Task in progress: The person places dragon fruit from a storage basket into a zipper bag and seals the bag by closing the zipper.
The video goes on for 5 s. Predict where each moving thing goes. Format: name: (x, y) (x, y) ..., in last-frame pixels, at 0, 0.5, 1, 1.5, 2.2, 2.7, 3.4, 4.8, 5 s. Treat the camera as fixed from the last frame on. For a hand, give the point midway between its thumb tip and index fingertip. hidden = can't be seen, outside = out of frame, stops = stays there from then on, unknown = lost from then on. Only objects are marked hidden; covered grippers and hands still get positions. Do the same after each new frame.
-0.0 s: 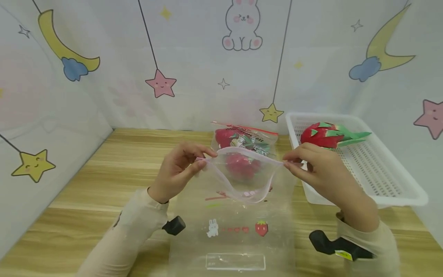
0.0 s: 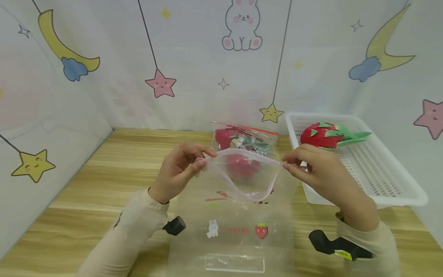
translucent bag with pink zipper: (235, 217) (230, 222) (229, 224) (228, 232) (223, 231) (224, 227) (234, 214) (242, 213) (242, 213)
left hand: (200, 162) (206, 168) (211, 175) (214, 181) (217, 187) (216, 188) (216, 190) (224, 176) (222, 175)
right hand: (278, 165) (275, 172) (259, 175) (250, 194) (246, 199) (242, 196) (241, 188) (241, 195) (244, 193)

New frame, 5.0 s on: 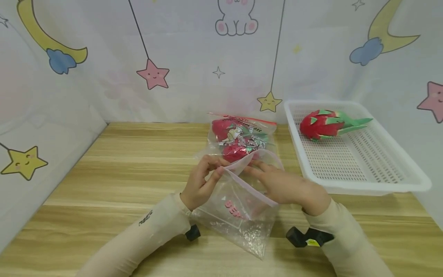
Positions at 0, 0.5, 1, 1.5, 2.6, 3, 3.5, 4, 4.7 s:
right hand: (242, 185) (248, 180) (253, 175) (255, 173) (295, 141) (308, 136) (313, 124) stops

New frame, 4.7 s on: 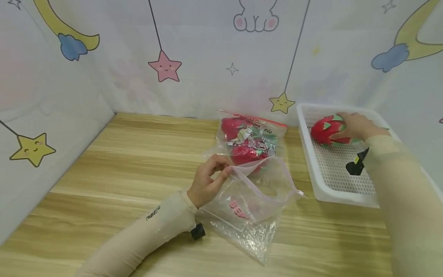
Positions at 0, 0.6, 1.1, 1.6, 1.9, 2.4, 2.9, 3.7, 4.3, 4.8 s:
red dragon fruit with green leaves: (332, 130) (330, 135) (330, 135) (331, 135) (339, 133) (351, 127) (347, 127) (338, 137) (335, 145) (323, 156)
right hand: (327, 126) (325, 132) (323, 129) (326, 130) (333, 129) (350, 121) (348, 120) (341, 133) (335, 141) (320, 151)

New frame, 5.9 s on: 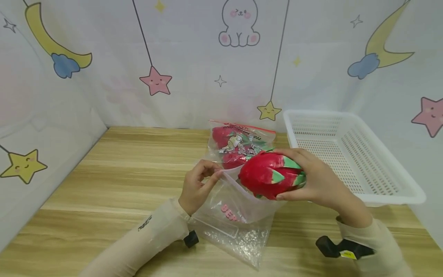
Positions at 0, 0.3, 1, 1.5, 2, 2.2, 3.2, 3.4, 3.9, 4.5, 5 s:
translucent bag with pink zipper: (239, 217) (237, 218) (232, 218) (233, 217) (232, 217) (232, 217) (230, 217) (229, 216) (229, 215) stops
red dragon fruit with green leaves: (271, 175) (265, 180) (254, 184) (248, 185) (241, 185) (239, 187) (231, 193) (231, 194) (234, 193) stops
left hand: (218, 171) (218, 173) (218, 174) (216, 172) (215, 171) (215, 171) (214, 170) (212, 169) (208, 166) (205, 165) (204, 165)
right hand: (270, 173) (265, 178) (253, 182) (247, 181) (236, 183) (234, 184) (225, 188) (228, 187) (240, 185) (260, 177) (277, 190)

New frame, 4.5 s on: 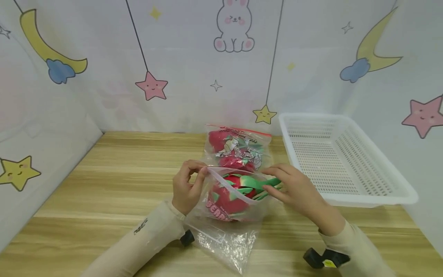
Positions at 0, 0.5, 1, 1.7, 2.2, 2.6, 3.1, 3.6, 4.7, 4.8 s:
translucent bag with pink zipper: (227, 215) (227, 214) (229, 214) (228, 214) (228, 215) (227, 215) (228, 211) (230, 208) (239, 199) (238, 199)
red dragon fruit with green leaves: (233, 195) (232, 197) (232, 197) (232, 197) (232, 197) (232, 197) (232, 199) (235, 203) (243, 209) (242, 212)
left hand: (201, 168) (200, 168) (200, 168) (200, 168) (201, 168) (200, 167) (194, 163) (189, 160) (173, 156) (171, 156)
right hand: (256, 179) (274, 192) (274, 199) (271, 201) (269, 200) (269, 200) (274, 195) (282, 189) (307, 174) (307, 174)

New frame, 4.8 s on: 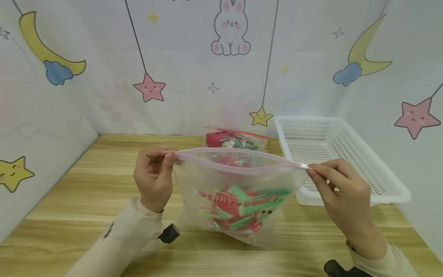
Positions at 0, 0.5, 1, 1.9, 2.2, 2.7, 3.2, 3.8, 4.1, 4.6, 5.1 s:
translucent bag with pink zipper: (235, 196) (233, 194) (229, 186) (230, 185) (229, 187) (228, 194) (231, 198) (232, 203) stops
red dragon fruit with green leaves: (239, 209) (235, 215) (232, 211) (234, 209) (232, 211) (234, 215) (234, 218) stops
left hand: (168, 154) (160, 150) (155, 145) (160, 136) (168, 150) (238, 168) (260, 160) (274, 162) (276, 160) (273, 162) (266, 163)
right hand: (303, 171) (305, 161) (296, 149) (291, 152) (289, 154) (286, 160) (283, 164) (280, 167) stops

